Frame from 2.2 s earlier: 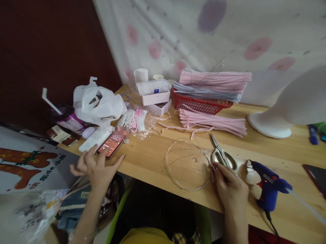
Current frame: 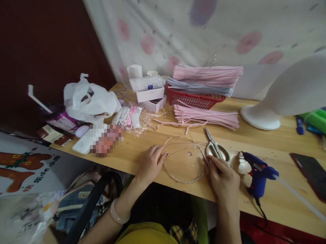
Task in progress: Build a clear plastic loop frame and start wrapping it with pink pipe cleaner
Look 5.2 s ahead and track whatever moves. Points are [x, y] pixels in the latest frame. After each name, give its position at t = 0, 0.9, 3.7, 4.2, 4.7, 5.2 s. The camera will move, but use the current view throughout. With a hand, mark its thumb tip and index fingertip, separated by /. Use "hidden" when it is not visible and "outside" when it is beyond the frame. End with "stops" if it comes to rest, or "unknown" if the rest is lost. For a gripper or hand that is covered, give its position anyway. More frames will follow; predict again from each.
smartphone in pink case: [108, 140] [108, 140] hidden [99, 151] [104, 145] [104, 145]

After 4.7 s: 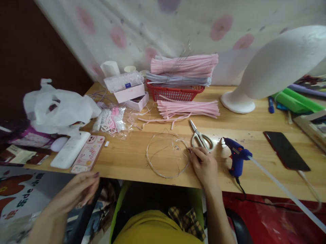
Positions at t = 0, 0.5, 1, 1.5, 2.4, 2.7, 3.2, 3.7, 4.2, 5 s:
thin clear plastic strip: [173, 134] [168, 133] [168, 133] [170, 134] [170, 136] [168, 138] [170, 135] [169, 137] stops

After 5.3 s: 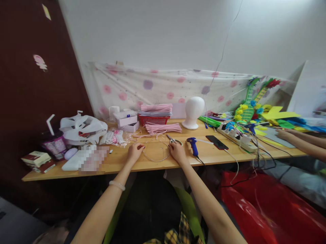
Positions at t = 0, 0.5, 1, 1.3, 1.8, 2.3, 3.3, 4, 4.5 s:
thin clear plastic strip: [155, 141] [153, 135] [161, 111] [159, 106] [160, 108] [154, 113] [155, 132] [153, 136] [153, 137]
left hand: [145, 145]/[143, 144] [143, 147]/[145, 147] [154, 111]/[155, 116] [159, 106]/[156, 111] [157, 109]/[157, 110] [146, 117]/[147, 117] [143, 139]/[146, 138] [141, 145]/[144, 143] [142, 146]/[145, 142]
right hand: [170, 146]/[169, 148] [167, 134]/[165, 137] [167, 113]/[166, 116] [163, 109]/[161, 112] [166, 109]/[164, 112] [165, 121]/[164, 121] [169, 142]/[165, 140] [170, 145]/[164, 142] [170, 147]/[165, 144]

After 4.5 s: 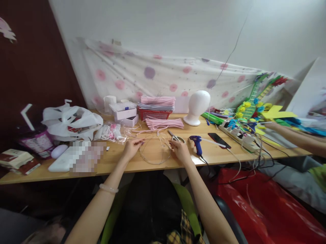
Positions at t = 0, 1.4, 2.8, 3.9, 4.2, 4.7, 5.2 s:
white-handled scissors: [174, 137] [174, 137] [174, 137] [175, 136] [179, 116] [170, 109] [170, 109]
thin clear plastic strip: [155, 134] [155, 135] [157, 133] [141, 97] [141, 97] [151, 100] [152, 106]
left hand: [143, 143]/[145, 140] [144, 140]/[144, 139] [145, 140]/[144, 139] [132, 88]/[134, 92] [132, 88]/[134, 91] [139, 91]/[140, 94] [138, 90]/[140, 94]
right hand: [173, 145]/[167, 142] [172, 144]/[168, 145] [173, 142]/[169, 143] [178, 139]/[177, 140] [177, 119]/[177, 123] [168, 113]/[169, 115] unknown

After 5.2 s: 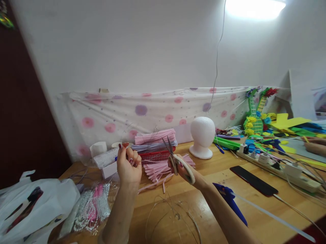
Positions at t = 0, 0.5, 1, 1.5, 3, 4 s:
white-handled scissors: [174, 161] [173, 160] [172, 159] [171, 161] [139, 155] [201, 213]
thin clear plastic strip: [148, 160] [148, 160] [149, 161] [147, 161] [48, 156] [168, 181]
left hand: [124, 142]/[128, 146] [126, 144]/[131, 146] [127, 143]/[132, 146] [125, 143]/[130, 146] [55, 165]/[56, 169] [164, 188]/[159, 187]

